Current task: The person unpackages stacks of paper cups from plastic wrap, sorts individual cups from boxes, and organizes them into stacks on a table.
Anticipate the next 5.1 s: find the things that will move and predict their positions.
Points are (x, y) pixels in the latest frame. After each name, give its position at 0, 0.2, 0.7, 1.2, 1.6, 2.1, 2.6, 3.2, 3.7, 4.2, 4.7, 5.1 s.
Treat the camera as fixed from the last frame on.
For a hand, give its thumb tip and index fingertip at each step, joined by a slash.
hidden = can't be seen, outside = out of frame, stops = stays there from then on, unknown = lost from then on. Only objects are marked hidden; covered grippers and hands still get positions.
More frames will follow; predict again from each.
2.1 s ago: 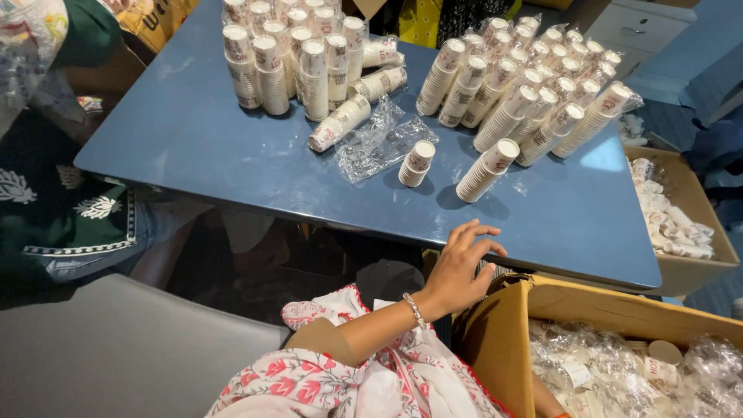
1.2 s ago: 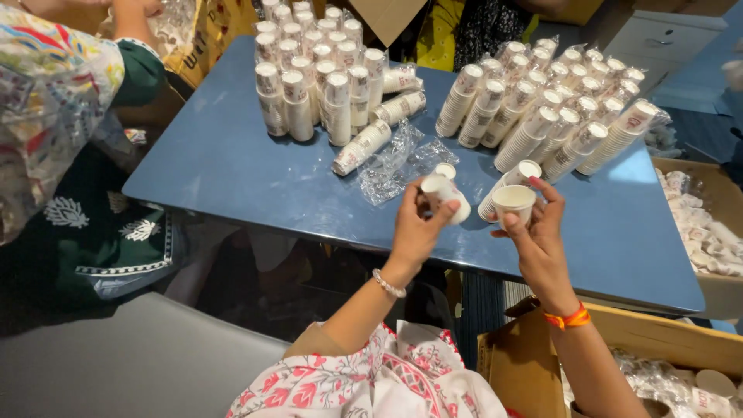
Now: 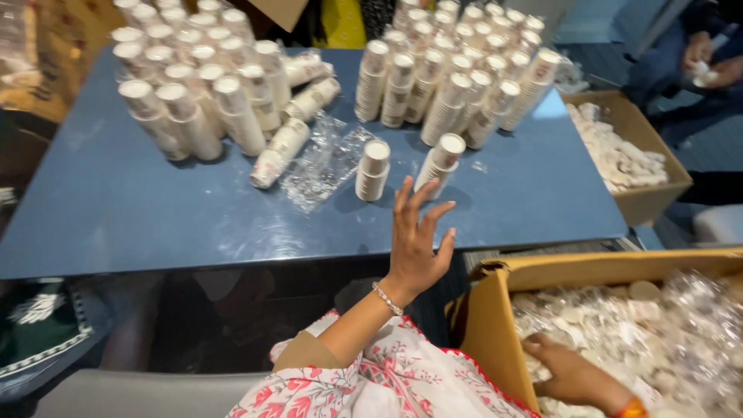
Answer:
stack of white paper cups: (373, 172) (373, 172) (373, 172) (373, 172) (373, 172) (373, 172) (373, 172) (373, 172) (373, 172) (373, 172) (373, 172) (390, 168)
nested white paper cups: hidden hidden hidden hidden hidden (620, 326) (558, 294) (537, 301) (533, 303) (486, 253) (392, 153) (390, 151)
short stack of paper cups: hidden hidden hidden hidden hidden hidden hidden hidden hidden (613, 276) (435, 147) (428, 155)
left hand: (452, 233)/(452, 206) (524, 284)/(537, 262) (514, 284)/(525, 270) (497, 280)/(505, 270) (490, 281)/(498, 271) (505, 287)/(507, 271) (544, 304)/(543, 275) (526, 301)/(523, 283) (515, 300)/(524, 284) (484, 274)/(482, 234) (409, 167)/(382, 147) (412, 167)/(393, 142)
right hand: (526, 376)/(516, 346) (511, 410)/(500, 378) (527, 416)/(516, 396) outside/(533, 410) outside/(533, 413) (594, 329)/(599, 313) (540, 293)/(571, 269) (587, 308)/(586, 272) (519, 355)/(513, 340) (591, 287)/(618, 271) (428, 156)/(449, 118) (422, 164)/(436, 133)

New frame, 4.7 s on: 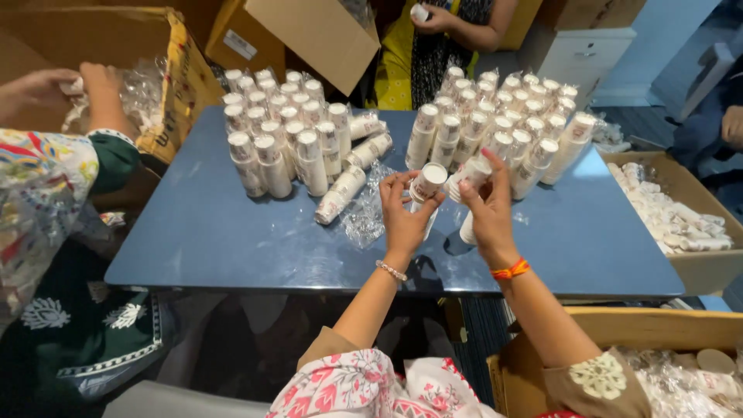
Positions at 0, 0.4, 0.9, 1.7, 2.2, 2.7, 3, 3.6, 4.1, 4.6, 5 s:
stack of white paper cups: (423, 217) (425, 196) (428, 199) (432, 192) (441, 182) stops
stack of white paper cups: (470, 224) (470, 224) (470, 224) (470, 224) (470, 224) (470, 224) (470, 224) (470, 224) (470, 224) (456, 179) (474, 208)
short stack of paper cups: (469, 178) (462, 186) (456, 192) (420, 210) (409, 210) (421, 228) (434, 222) (425, 217) (410, 215) (380, 241) (402, 241)
left hand: (443, 196)/(419, 177) (445, 196)/(428, 173) (443, 205)/(425, 182) (430, 226)/(411, 200) (422, 224)/(404, 198) (438, 242)/(419, 216) (450, 238)/(425, 219) (442, 233)/(416, 214) (423, 231)/(401, 211) (395, 257)/(377, 229) (415, 257)/(399, 229)
right hand: (463, 186)/(483, 153) (456, 194)/(470, 166) (446, 198)/(464, 171) (431, 178)/(442, 159) (406, 220)/(408, 186) (482, 183)/(498, 163) (512, 184)/(528, 158) (489, 175)/(511, 154) (454, 175)/(458, 163) (451, 200)/(479, 171) (461, 229)/(481, 203)

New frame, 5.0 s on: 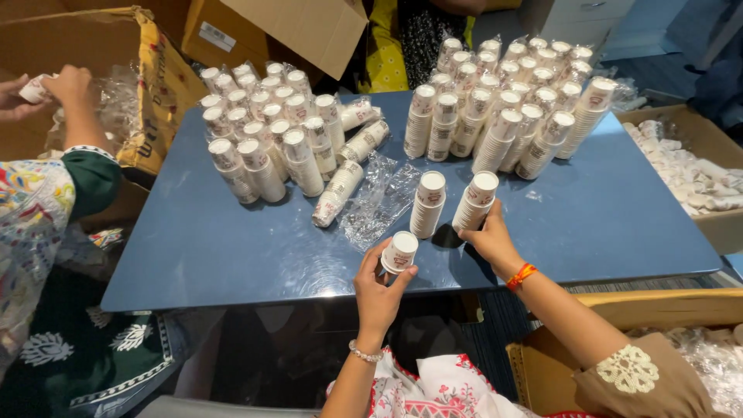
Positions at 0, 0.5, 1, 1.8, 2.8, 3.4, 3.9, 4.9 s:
stack of white paper cups: (427, 206) (427, 206) (439, 188) (433, 196) (433, 200) (433, 200) (433, 200) (428, 195)
stack of white paper cups: (474, 204) (474, 200) (476, 194) (472, 199) (478, 189) stops
clear plastic sleeve: (371, 200) (371, 200) (371, 200) (371, 200) (466, 293) (505, 171) (442, 113) (446, 140)
short stack of paper cups: (399, 252) (455, 241) (432, 167) hidden hidden hidden hidden hidden
left hand: (415, 268)/(395, 240) (454, 265)/(437, 220) (447, 183)/(424, 161) (447, 200)/(425, 178) (397, 222)/(398, 193) (426, 171)/(431, 179) (413, 158)/(414, 169) (404, 174)/(409, 184)
right hand: (462, 229)/(480, 199) (439, 260)/(448, 216) (468, 186)/(484, 146) (455, 209)/(487, 163) (496, 199)/(479, 192) (458, 182)/(456, 173) (450, 180)/(454, 173) (446, 205)/(442, 196)

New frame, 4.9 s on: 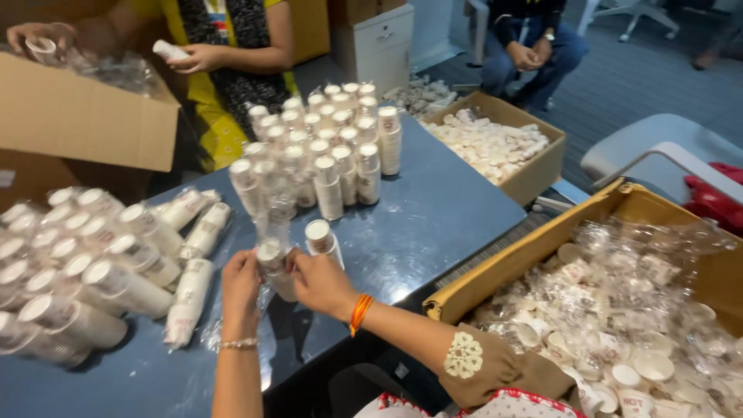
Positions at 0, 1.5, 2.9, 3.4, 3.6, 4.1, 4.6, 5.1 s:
stack of white paper cups: (277, 269) (282, 308) (289, 344) (294, 357) (326, 340) (364, 228) (347, 193) (347, 193)
clear plastic sleeve: (276, 209) (289, 350) (296, 354) (301, 363) (333, 347) (365, 227) (347, 194) (347, 194)
clear plastic sleeve: (217, 329) (217, 329) (217, 329) (217, 329) (217, 329) (217, 329) (221, 286) (268, 275)
left hand: (255, 252)/(265, 259) (264, 288)/(263, 282) (262, 289)/(265, 285) (237, 291)/(264, 298) (294, 282)/(311, 287) (325, 271)/(330, 263) (276, 283)/(271, 280) (277, 290)/(275, 288)
right hand: (296, 272)/(290, 265) (289, 274)/(293, 273) (259, 301)/(257, 281) (265, 308)/(275, 303) (300, 284)/(308, 284) (359, 256)/(360, 235) (375, 229)/(386, 208) (321, 291)/(327, 270)

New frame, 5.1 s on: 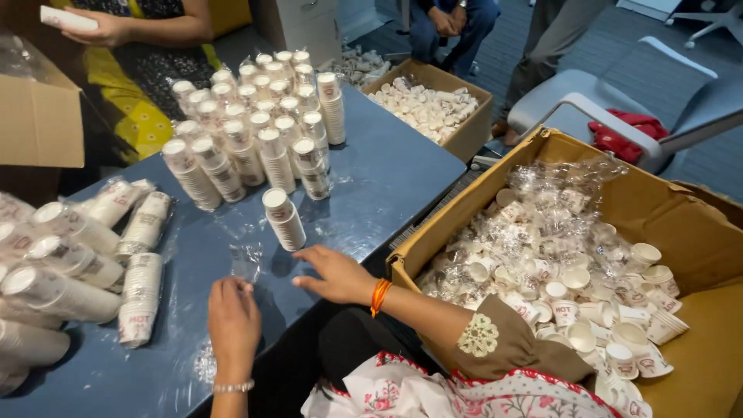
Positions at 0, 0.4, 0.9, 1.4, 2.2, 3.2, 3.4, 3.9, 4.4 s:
clear plastic sleeve: (241, 273) (301, 329) (321, 330) (330, 320) (239, 277) (331, 290) (367, 295) (275, 283) (247, 212)
left hand: (251, 287)/(247, 285) (290, 300)/(297, 304) (299, 277)/(291, 258) (290, 266)/(298, 268) (154, 309)/(169, 319) (300, 252)/(304, 244) (298, 256)/(307, 254) (283, 240)/(289, 240) (251, 214)/(250, 205)
right hand: (299, 280)/(301, 256) (300, 266)/(293, 249) (303, 279)/(293, 264) (311, 258)/(309, 259) (319, 241)/(312, 239) (314, 246)/(317, 247) (327, 230)/(325, 231) (313, 231)/(309, 224) (282, 194)/(272, 188)

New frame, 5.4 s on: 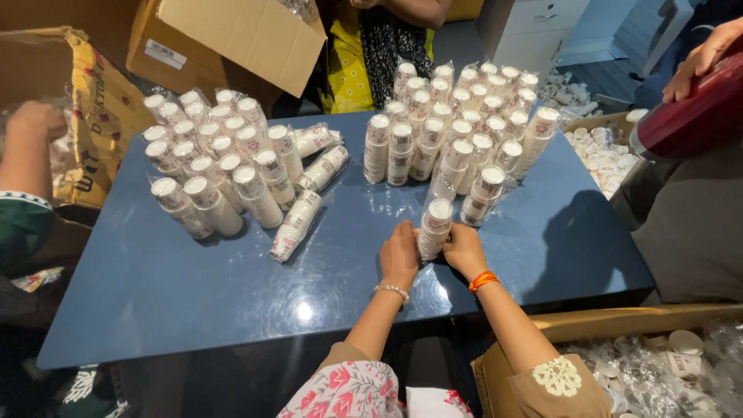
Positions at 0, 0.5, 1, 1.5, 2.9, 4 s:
stack of white paper cups: (433, 230) (420, 291) (444, 296) (426, 292) (449, 274) (434, 193)
clear plastic sleeve: (439, 207) (420, 300) (447, 301) (429, 296) (453, 277) (434, 193)
left hand: (416, 232)/(410, 230) (408, 229)/(409, 234) (423, 242)/(422, 244) (407, 228)/(402, 227) (424, 244)/(427, 232) (443, 249)/(438, 216)
right hand: (443, 239)/(444, 232) (431, 239)/(427, 234) (435, 230)/(435, 224) (414, 248)/(416, 238) (433, 230)/(427, 226) (449, 236)/(457, 239)

